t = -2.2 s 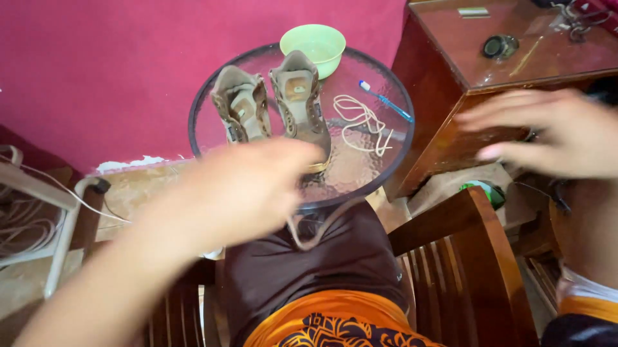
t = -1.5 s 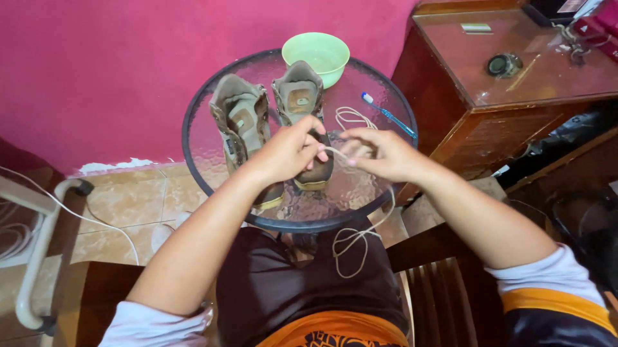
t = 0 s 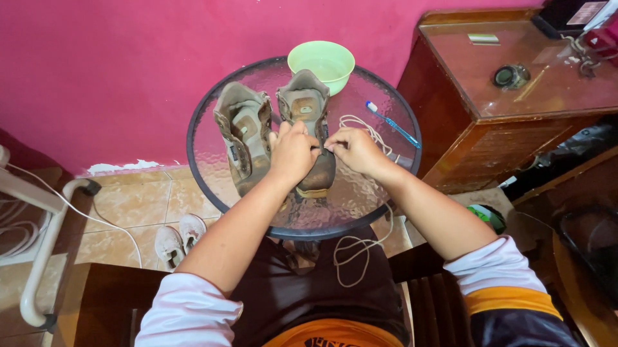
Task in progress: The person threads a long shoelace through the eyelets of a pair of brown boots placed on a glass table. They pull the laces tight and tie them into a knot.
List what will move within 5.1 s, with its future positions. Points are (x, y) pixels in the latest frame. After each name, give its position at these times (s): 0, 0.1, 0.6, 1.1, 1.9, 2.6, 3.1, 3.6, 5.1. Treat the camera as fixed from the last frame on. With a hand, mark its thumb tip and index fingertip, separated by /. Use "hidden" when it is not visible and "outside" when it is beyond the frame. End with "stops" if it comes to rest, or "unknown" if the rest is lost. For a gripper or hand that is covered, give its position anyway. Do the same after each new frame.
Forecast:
long beige shoelace: (367, 243) (367, 243) (365, 246) (361, 247) (363, 247) (359, 247) (330, 191) (309, 148) hidden
left hand: (318, 151)/(315, 151) (318, 151)/(315, 152) (293, 147)/(288, 147) (300, 159)/(290, 150) (298, 159)/(288, 157) (272, 153)/(272, 151) unknown
right hand: (331, 148)/(326, 147) (332, 149)/(325, 145) (311, 152)/(306, 137) (309, 149)/(305, 146) (303, 151)/(302, 150) (320, 143)/(308, 144) (338, 139)/(318, 142) (340, 156)/(337, 152) unknown

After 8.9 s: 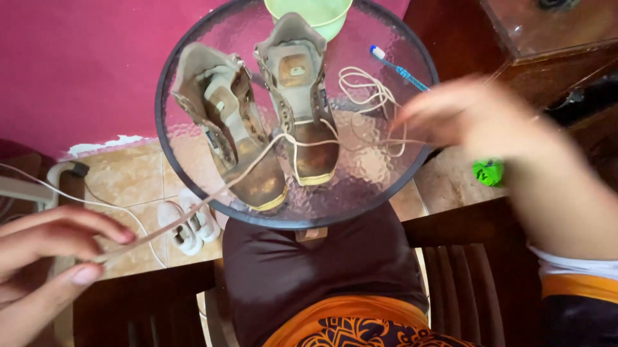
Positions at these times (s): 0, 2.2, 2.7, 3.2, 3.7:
long beige shoelace: (307, 135) hidden hidden (330, 125) (324, 125)
brown boot: (301, 104) hidden (315, 108) stops

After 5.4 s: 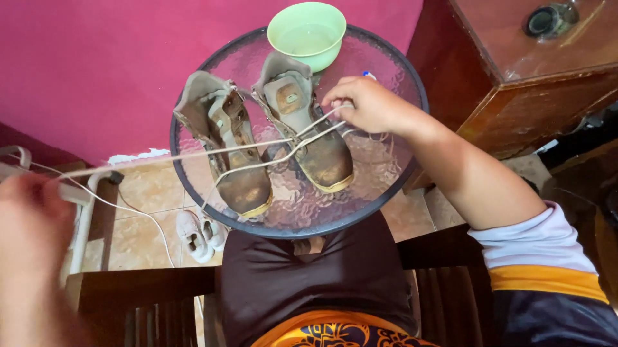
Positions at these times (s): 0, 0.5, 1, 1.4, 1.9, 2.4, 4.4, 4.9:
long beige shoelace: (305, 141) (302, 142) (303, 139) (301, 139) (304, 137) (302, 136) (322, 131) (316, 133)
brown boot: (304, 125) (303, 125) (303, 122) (306, 121) (306, 121) (306, 121) (315, 118) (310, 119)
right hand: (335, 107)/(322, 106) (321, 112)/(309, 109) (309, 132)/(303, 127) (318, 126)/(310, 124) (326, 127)/(314, 126) (331, 122)/(322, 122) unknown

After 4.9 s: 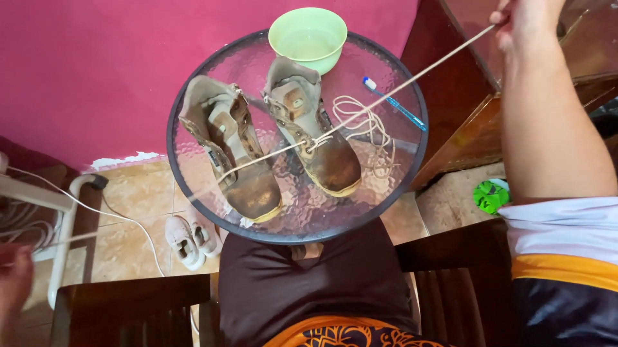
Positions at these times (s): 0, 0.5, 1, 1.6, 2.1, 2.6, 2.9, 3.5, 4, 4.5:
long beige shoelace: (317, 142) (320, 143) (313, 149) (316, 171) (316, 172) (315, 171) (316, 172) (321, 171) stops
brown boot: (309, 127) (313, 129) (311, 131) (319, 154) stops
left hand: (40, 237)/(28, 234) (320, 189)/(309, 166) (339, 203)/(346, 172) (354, 237)/(359, 217) (259, 211)/(267, 200) (261, 186)/(268, 175) (306, 165)/(310, 162) (316, 151)/(312, 166) (319, 155)/(317, 161) (322, 160)/(323, 160)
right hand: outside outside outside/(563, 2) (364, 232)/(355, 222) (344, 280)/(322, 260) (341, 281)/(329, 277) (345, 241)/(342, 236) (344, 176)/(339, 171) (341, 163)/(335, 156) (336, 161)/(331, 154)

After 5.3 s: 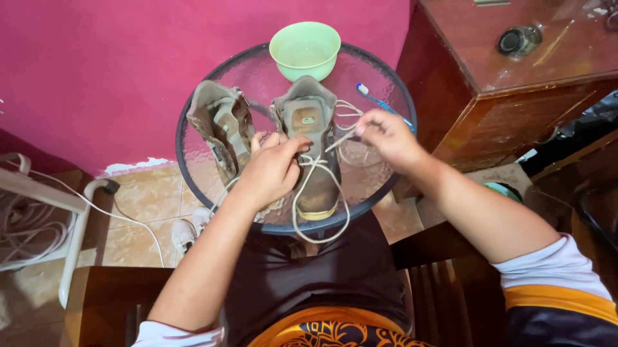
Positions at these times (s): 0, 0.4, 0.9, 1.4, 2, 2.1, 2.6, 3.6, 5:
left hand: (294, 161)/(307, 143) (304, 173)/(307, 155) (306, 172)/(304, 161) (302, 202)/(310, 191) (312, 217)/(309, 205) (312, 219)/(305, 204) (315, 218)/(307, 205) (318, 209)/(321, 190) (301, 165)/(310, 148)
right hand: (360, 126)/(356, 124) (413, 87)/(412, 87) (445, 73)/(445, 73) (341, 155)/(337, 143) (335, 160)/(337, 159) (335, 159)/(337, 157) (339, 157)/(338, 156) (334, 165)/(332, 156) (508, 63)/(498, 62)

